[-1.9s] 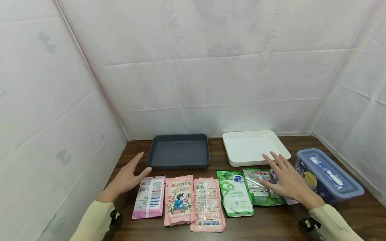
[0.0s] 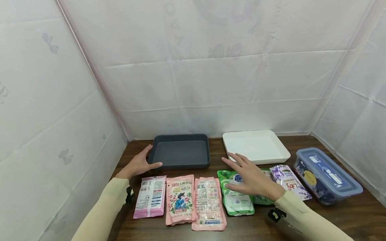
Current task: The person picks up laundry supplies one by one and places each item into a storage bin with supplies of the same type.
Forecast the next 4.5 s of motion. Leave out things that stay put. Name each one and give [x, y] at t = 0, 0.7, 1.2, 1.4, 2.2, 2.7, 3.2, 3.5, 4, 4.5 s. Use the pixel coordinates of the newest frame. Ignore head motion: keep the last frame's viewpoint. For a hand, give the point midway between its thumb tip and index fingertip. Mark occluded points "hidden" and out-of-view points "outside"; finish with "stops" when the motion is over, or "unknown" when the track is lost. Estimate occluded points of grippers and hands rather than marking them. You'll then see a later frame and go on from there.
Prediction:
right hand: [219, 172] [206, 175] [195, 177] [188, 178] [168, 182] [160, 186] [154, 190] [151, 192] [148, 196] [147, 197]

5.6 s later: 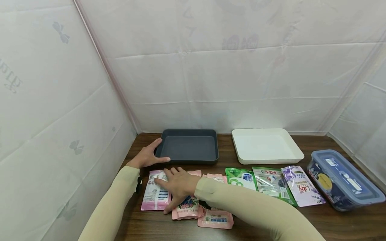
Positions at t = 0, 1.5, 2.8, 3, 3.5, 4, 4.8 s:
right hand: [152, 197] [153, 197] [154, 194] [154, 194] [155, 192] [158, 194] [166, 196]

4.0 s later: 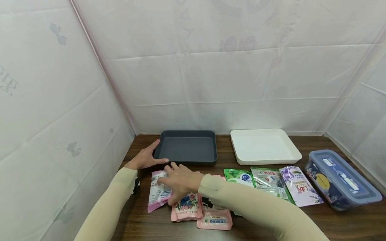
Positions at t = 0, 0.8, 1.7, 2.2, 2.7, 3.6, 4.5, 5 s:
pink and white detergent pouch: [160, 190] [160, 190] [159, 190] [159, 190] [159, 190] [163, 188] [171, 188] [175, 185]
right hand: [157, 195] [165, 197] [164, 198] [164, 198] [164, 197] [168, 196] [177, 195] [181, 192]

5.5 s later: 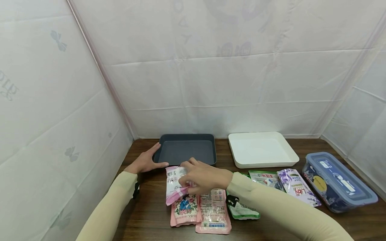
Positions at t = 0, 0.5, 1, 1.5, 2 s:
pink and white detergent pouch: [177, 183] [179, 180] [182, 171] [185, 166] [187, 160]
right hand: [183, 191] [184, 187] [187, 179] [188, 173] [190, 169]

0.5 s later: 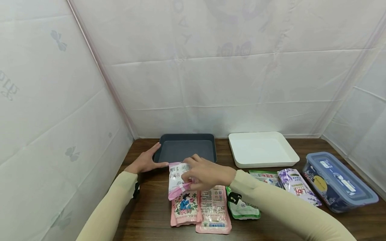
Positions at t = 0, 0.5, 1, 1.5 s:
pink and white detergent pouch: [179, 179] [183, 171] [185, 166] [187, 160]
right hand: [184, 187] [188, 178] [188, 173] [190, 168]

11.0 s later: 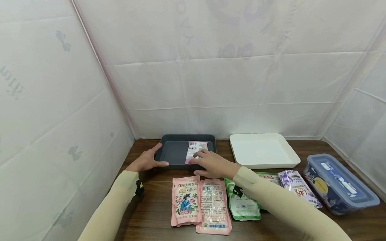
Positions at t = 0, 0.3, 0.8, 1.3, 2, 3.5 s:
right hand: [186, 169] [185, 171] [184, 174] [183, 177] [182, 180] [181, 189]

